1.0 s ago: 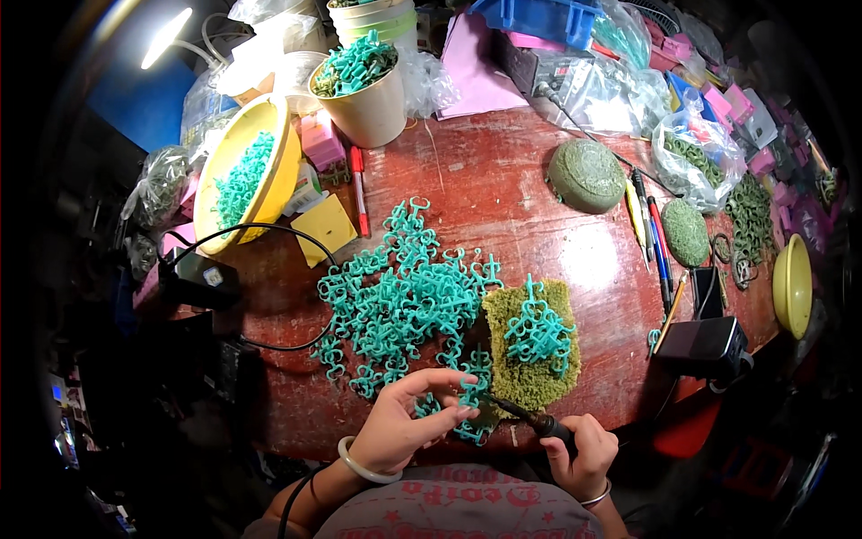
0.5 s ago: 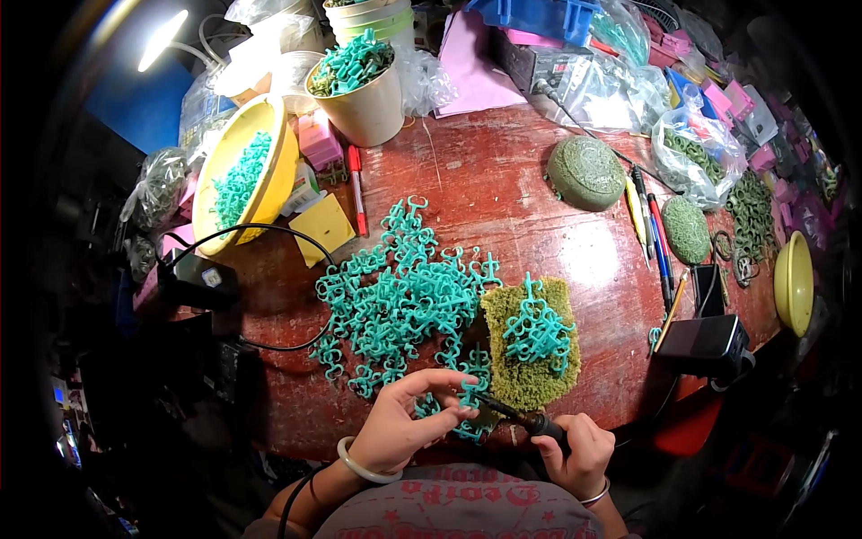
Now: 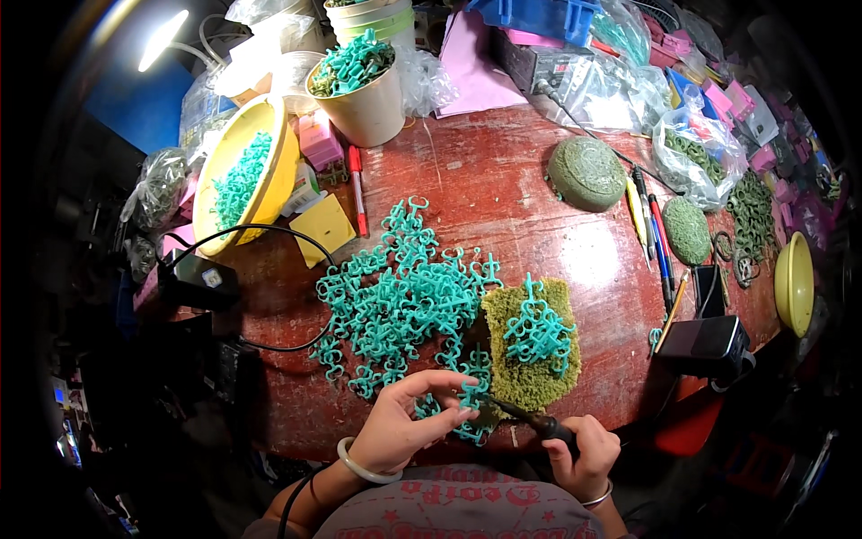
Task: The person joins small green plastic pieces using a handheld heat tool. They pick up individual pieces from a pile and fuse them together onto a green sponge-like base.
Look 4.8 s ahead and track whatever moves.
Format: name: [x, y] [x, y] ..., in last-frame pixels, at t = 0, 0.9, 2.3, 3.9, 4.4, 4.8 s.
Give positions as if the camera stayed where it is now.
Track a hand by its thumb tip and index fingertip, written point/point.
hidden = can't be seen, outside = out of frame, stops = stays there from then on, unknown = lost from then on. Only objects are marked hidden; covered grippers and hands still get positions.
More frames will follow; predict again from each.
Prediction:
black-handled soldering iron: [541, 424] [542, 423] [545, 424] hidden hidden [565, 409]

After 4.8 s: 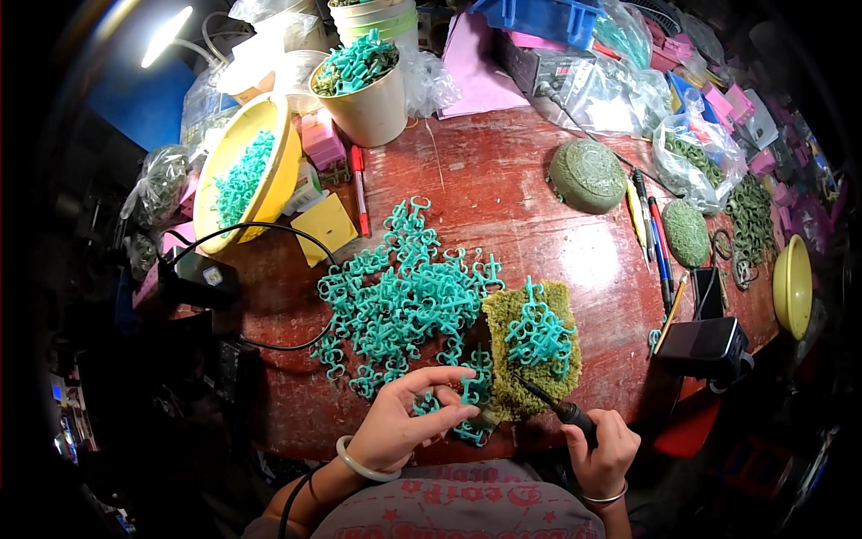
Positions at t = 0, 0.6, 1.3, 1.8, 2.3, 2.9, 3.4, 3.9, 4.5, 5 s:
black-handled soldering iron: [564, 410] [561, 410] [561, 411] [562, 411] [561, 411] [560, 411] [559, 411] [562, 413] [533, 424] [533, 424]
small bunch of teal plastic pieces: [426, 403] [424, 404] [411, 387] hidden hidden hidden [397, 392] [422, 400] [428, 403] [428, 404]
left hand: [467, 414]/[469, 375] [466, 412]/[469, 374] [452, 389]/[440, 384] [454, 391]/[462, 382] [454, 390]/[466, 378] [452, 389]/[471, 372] [428, 379]/[423, 375] [455, 414]/[451, 388] [463, 422]/[467, 386] [462, 421]/[466, 386]

